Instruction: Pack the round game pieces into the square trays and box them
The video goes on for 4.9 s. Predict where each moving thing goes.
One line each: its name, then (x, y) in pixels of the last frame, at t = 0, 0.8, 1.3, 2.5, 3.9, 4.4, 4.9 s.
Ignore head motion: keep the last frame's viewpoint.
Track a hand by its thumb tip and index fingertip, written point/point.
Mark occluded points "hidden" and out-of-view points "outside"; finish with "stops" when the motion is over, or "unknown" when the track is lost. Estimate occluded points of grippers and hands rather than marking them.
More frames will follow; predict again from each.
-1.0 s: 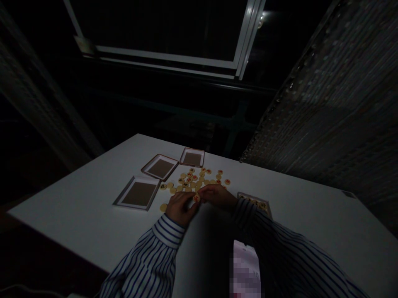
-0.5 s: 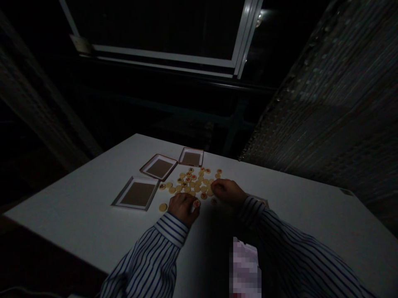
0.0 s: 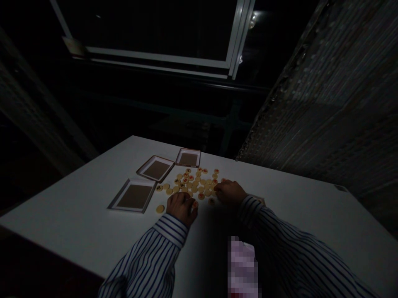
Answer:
left hand: (194, 207)/(194, 201) (209, 195)/(213, 192) (210, 197)/(213, 195) (209, 187)/(208, 184) (201, 186)/(201, 184) (203, 189)/(204, 186) (204, 189)/(206, 187)
right hand: (218, 193)/(216, 191) (223, 196)/(220, 192) (222, 194)/(221, 193) (211, 191)/(209, 184) (217, 194)/(218, 189) (216, 194)/(217, 192) (217, 196)/(218, 197)

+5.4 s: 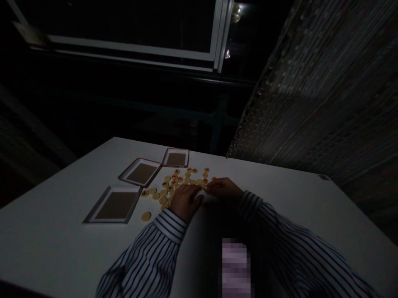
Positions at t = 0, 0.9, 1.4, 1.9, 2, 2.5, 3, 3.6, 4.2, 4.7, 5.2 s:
left hand: (200, 196)/(202, 188) (204, 198)/(205, 189) (196, 194)/(197, 186) (195, 193)/(195, 186) (193, 193)/(195, 186) (192, 193)/(194, 187) (192, 193)/(195, 187) (200, 194)/(199, 185) (199, 194)/(198, 185) (191, 190)/(191, 183) (178, 184)/(178, 179)
right hand: (207, 190)/(206, 189) (209, 191)/(206, 188) (210, 197)/(208, 195) (210, 202)/(214, 199) (211, 201)/(212, 194) (204, 190)/(204, 187) (204, 189)/(204, 188) (201, 186)/(199, 188) (206, 186)/(202, 184) (205, 192)/(202, 190) (204, 193)/(202, 191)

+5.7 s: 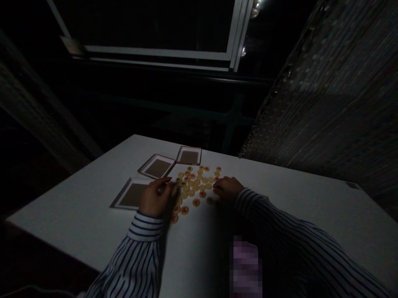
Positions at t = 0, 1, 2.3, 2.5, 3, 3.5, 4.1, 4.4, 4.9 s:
round wooden game piece: hidden hidden (166, 204) (170, 202) (182, 201) (201, 202) (222, 201) (232, 199) (243, 192)
left hand: (172, 184)/(171, 180) (163, 209)/(166, 205) (162, 202)/(166, 205) (164, 204)/(167, 201) (178, 206)/(178, 199) (199, 208)/(197, 200) (223, 204)/(222, 199) (234, 203)/(232, 196) (246, 195)/(244, 190)
right hand: (215, 190)/(214, 189) (201, 190)/(200, 191) (167, 210)/(165, 202) (171, 208)/(170, 201) (186, 210)/(183, 196) (210, 210)/(205, 197) (247, 197)/(240, 189) (254, 197)/(247, 189) (256, 198)/(248, 193)

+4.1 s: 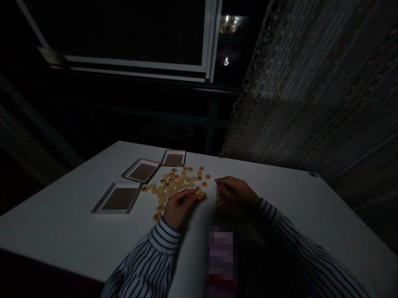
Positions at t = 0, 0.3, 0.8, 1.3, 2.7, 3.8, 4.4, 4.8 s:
round wooden game piece: (200, 195) (210, 193) (221, 186) (223, 187) (225, 191) stops
left hand: (199, 196)/(199, 192) (208, 194)/(208, 190) (219, 187)/(219, 183) (220, 188)/(221, 184) (223, 192)/(224, 190) (222, 191)/(221, 190) (223, 192)/(222, 190) (224, 194)/(222, 193)
right hand: (220, 188)/(215, 182) (226, 187)/(221, 182) (228, 189)/(223, 186) (229, 191)/(223, 186) (229, 192)/(224, 189) (230, 191)/(226, 188) (228, 190)/(226, 188) (227, 193)/(225, 189)

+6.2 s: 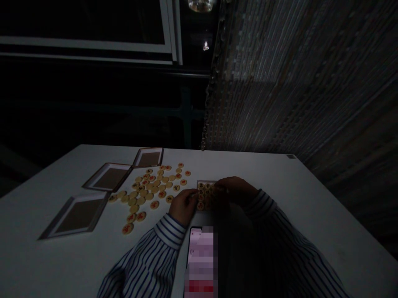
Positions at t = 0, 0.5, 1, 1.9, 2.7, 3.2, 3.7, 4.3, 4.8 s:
left hand: (197, 195)/(199, 191) (196, 198)/(199, 192) (196, 198)/(199, 192) (196, 198)/(199, 193) (196, 198)/(199, 192) (195, 196)/(197, 191) (197, 199)/(200, 195) (175, 217)/(180, 210) (135, 219)/(135, 210)
right hand: (220, 193)/(216, 189) (217, 199)/(219, 196) (217, 200)/(217, 197) (217, 204)/(217, 199) (212, 203)/(213, 199) (224, 182)/(220, 181) (222, 185)/(219, 184) (210, 195)/(209, 194) (186, 197)/(184, 196)

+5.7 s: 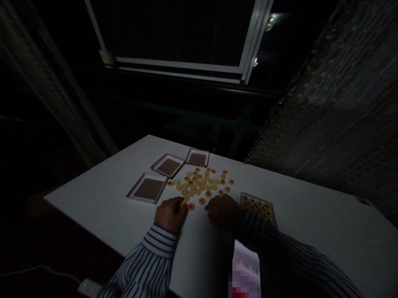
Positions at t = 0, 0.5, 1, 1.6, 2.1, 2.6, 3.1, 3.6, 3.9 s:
round wooden game piece with red character: hidden hidden hidden (192, 199) (211, 206) (231, 211) (246, 212) hidden hidden
left hand: (185, 204)/(183, 199) (184, 203)/(183, 198) (184, 204)/(183, 198) (193, 203)/(191, 194) (212, 210)/(211, 200) (232, 215)/(231, 205) (249, 215)/(247, 206) (258, 214)/(258, 204) (260, 212)/(259, 201)
right hand: (210, 215)/(208, 212) (203, 215)/(202, 214) (204, 214)/(202, 212) (213, 205)/(207, 200) (230, 202)/(224, 201) (243, 207)/(238, 205) (255, 210)/(250, 209) (261, 207)/(258, 207) (265, 205)/(261, 204)

